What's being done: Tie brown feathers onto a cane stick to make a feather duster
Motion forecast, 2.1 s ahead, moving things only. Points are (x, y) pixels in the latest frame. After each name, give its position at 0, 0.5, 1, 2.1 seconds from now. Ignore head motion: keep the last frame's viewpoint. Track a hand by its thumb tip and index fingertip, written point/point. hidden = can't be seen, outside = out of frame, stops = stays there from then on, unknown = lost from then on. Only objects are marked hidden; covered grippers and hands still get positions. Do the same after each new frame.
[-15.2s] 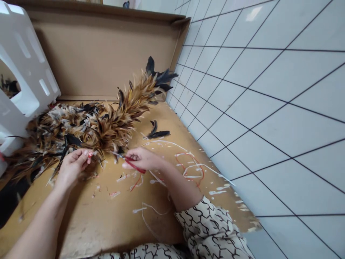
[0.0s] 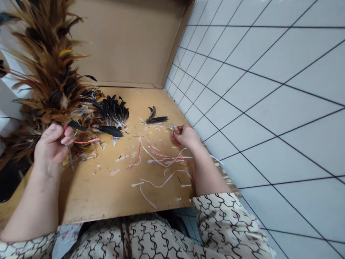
brown feather duster on a cane stick: (47, 52) (52, 54) (55, 60) (57, 71)
red-handled scissors: (176, 132) (180, 131) (186, 150) (172, 163)
bunch of red and white string scraps: (174, 156) (173, 155) (176, 164) (166, 155)
left hand: (69, 128)/(55, 139) (72, 126)/(56, 138) (74, 128)/(57, 138) (75, 130)/(57, 138)
right hand: (174, 132)/(176, 131) (178, 131)/(178, 129) (183, 153)/(181, 150) (172, 164)/(169, 161)

